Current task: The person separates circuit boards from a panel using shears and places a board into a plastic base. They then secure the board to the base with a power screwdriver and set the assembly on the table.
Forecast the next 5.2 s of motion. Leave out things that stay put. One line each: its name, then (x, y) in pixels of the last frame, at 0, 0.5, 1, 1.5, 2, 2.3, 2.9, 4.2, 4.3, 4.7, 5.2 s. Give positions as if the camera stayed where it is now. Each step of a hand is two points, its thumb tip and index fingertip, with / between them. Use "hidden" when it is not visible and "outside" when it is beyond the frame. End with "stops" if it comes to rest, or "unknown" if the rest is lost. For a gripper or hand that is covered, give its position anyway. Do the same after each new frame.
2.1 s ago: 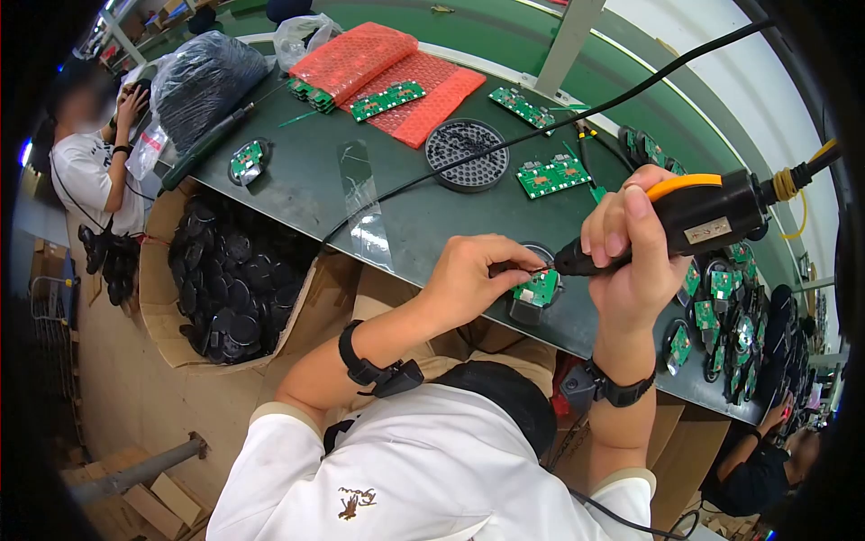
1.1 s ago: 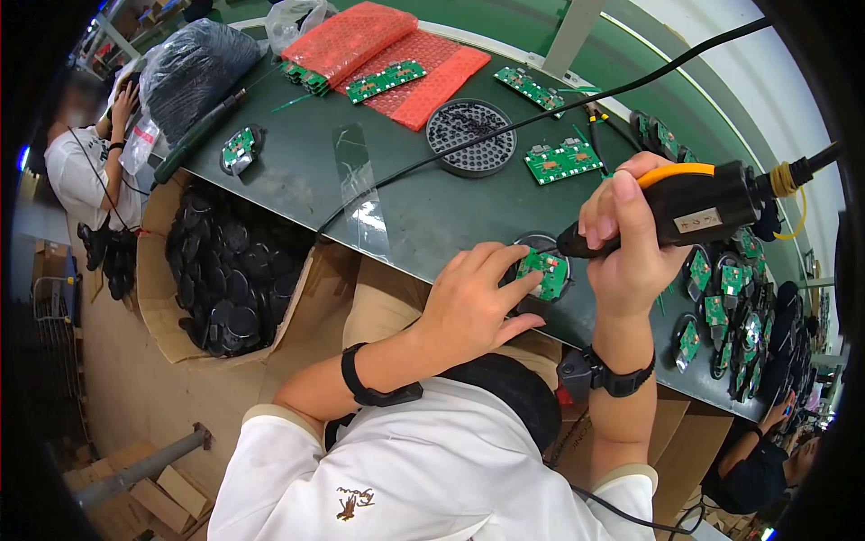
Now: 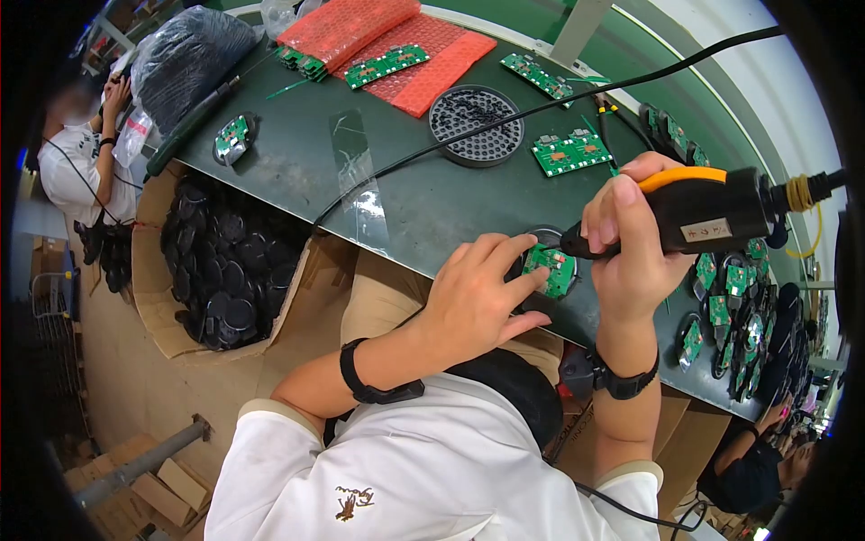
black and orange power screwdriver: (687, 215) (675, 213) (763, 160) (715, 78) stops
black base with mounted circuit board: (547, 269) (549, 270) (551, 277) (568, 295) (621, 317) (622, 320) (758, 385) hidden hidden hidden hidden
left hand: (535, 322)/(542, 274) (534, 323)/(541, 275) (537, 327)/(546, 275) (551, 344)/(557, 264) (585, 312)/(615, 299) (585, 312)/(616, 295) (549, 271)/(567, 266) (541, 271)/(555, 263) (542, 272)/(556, 264) (540, 274)/(554, 264) (488, 264)/(499, 250)
right hand: (614, 176)/(627, 165) (598, 182)/(627, 175) (771, 154)/(770, 129) (612, 319)/(624, 288) (622, 326)/(635, 306) (622, 331)/(638, 311) (754, 399)/(754, 402) (647, 438)/(656, 440) (633, 496)/(636, 528) outside (575, 353)/(600, 369)

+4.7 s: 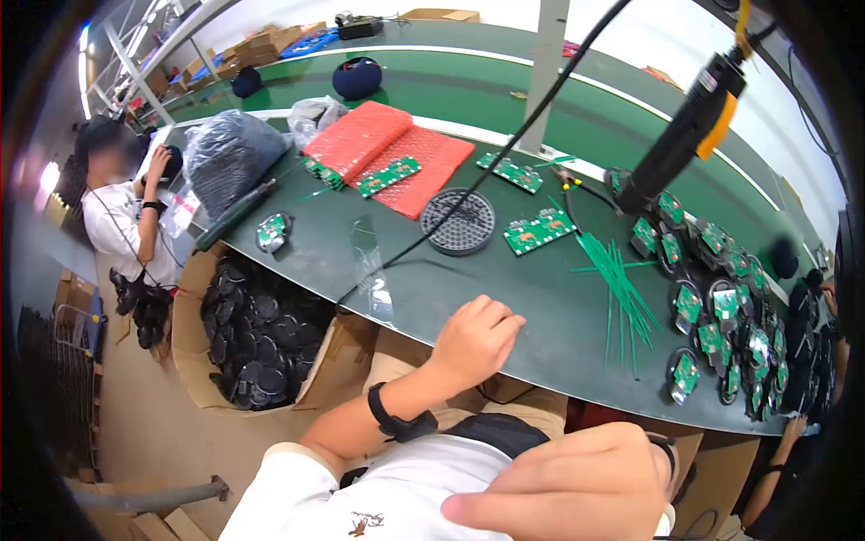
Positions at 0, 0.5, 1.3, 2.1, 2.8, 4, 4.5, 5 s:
green circuit board: (523, 238) (523, 238) (555, 293) (546, 307) (504, 282) (491, 277) stops
green circuit board: (556, 225) (556, 225) (587, 294) (578, 314) (559, 236) (550, 225) stops
round black plastic base: hidden hidden hidden hidden hidden (269, 345) (255, 322) (317, 247)
round black plastic base: hidden hidden hidden hidden hidden hidden (260, 308) (350, 243)
left hand: (511, 332)/(520, 321) (459, 323)/(464, 311) (533, 288)/(540, 281) (530, 313)/(524, 302) (501, 310)/(500, 289) (263, 350)/(271, 329) (246, 334)/(245, 322) (306, 259)/(307, 230)
right hand: outside (539, 389)/(560, 398) (601, 309)/(616, 296) (552, 313)/(564, 312) (557, 239)/(564, 220) (507, 328)/(515, 330) (526, 337)/(525, 337) (525, 343)/(527, 343)

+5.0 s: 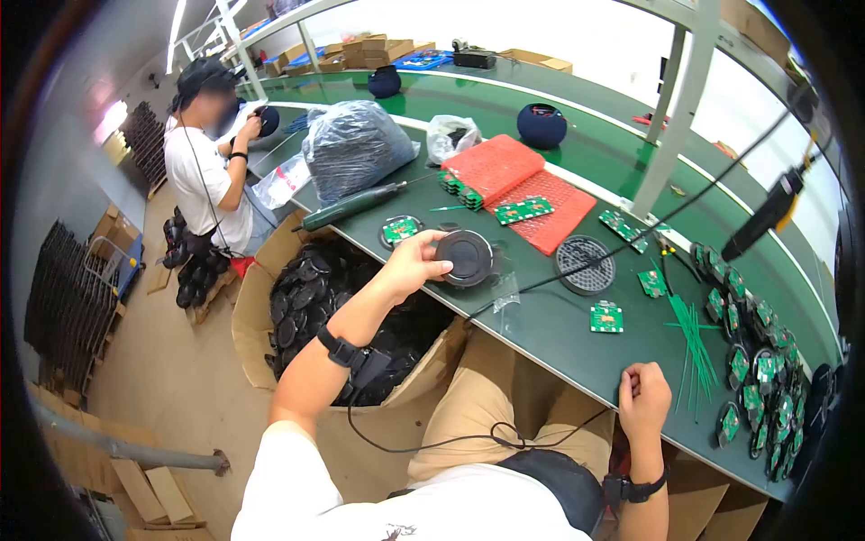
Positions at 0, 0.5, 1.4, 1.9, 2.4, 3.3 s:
round black plastic base: (464, 258) (580, 363) (641, 359) stops
round black plastic base: (489, 262) (473, 255) stops
left hand: (450, 267)/(455, 240) (568, 351)/(589, 325) (592, 328)/(598, 313) (589, 326)/(595, 319) (592, 329)/(597, 324) (595, 335)/(593, 303)
right hand: (629, 377)/(632, 376) (632, 375)/(635, 372) (656, 385)/(668, 374) (558, 490)/(558, 465) outside/(585, 526) (629, 384)/(659, 341)

